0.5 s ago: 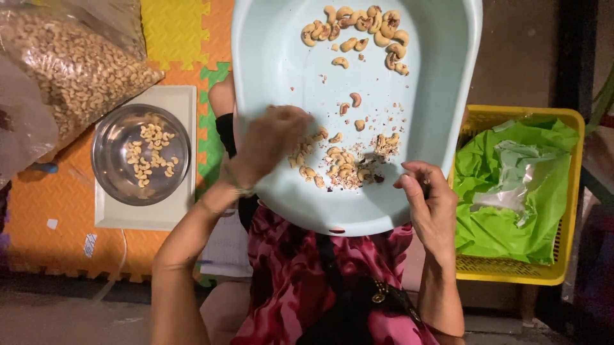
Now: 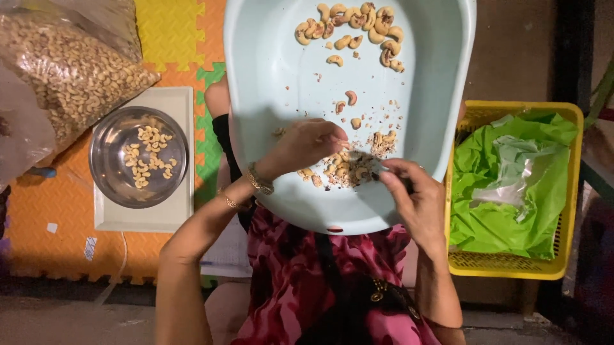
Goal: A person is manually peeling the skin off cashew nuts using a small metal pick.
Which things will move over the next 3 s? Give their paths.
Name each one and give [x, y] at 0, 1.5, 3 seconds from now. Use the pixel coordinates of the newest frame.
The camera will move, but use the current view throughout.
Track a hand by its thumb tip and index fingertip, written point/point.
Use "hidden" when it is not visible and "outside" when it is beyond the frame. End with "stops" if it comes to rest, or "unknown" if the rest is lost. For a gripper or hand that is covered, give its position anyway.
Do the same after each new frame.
cashew nut: [342, 144] [364, 175] [365, 172]
left hand: [341, 144]/[344, 140] [355, 183]/[366, 159] [359, 179]/[371, 160]
right hand: [382, 176]/[383, 166] [377, 183]/[376, 174] [380, 192]/[374, 183]

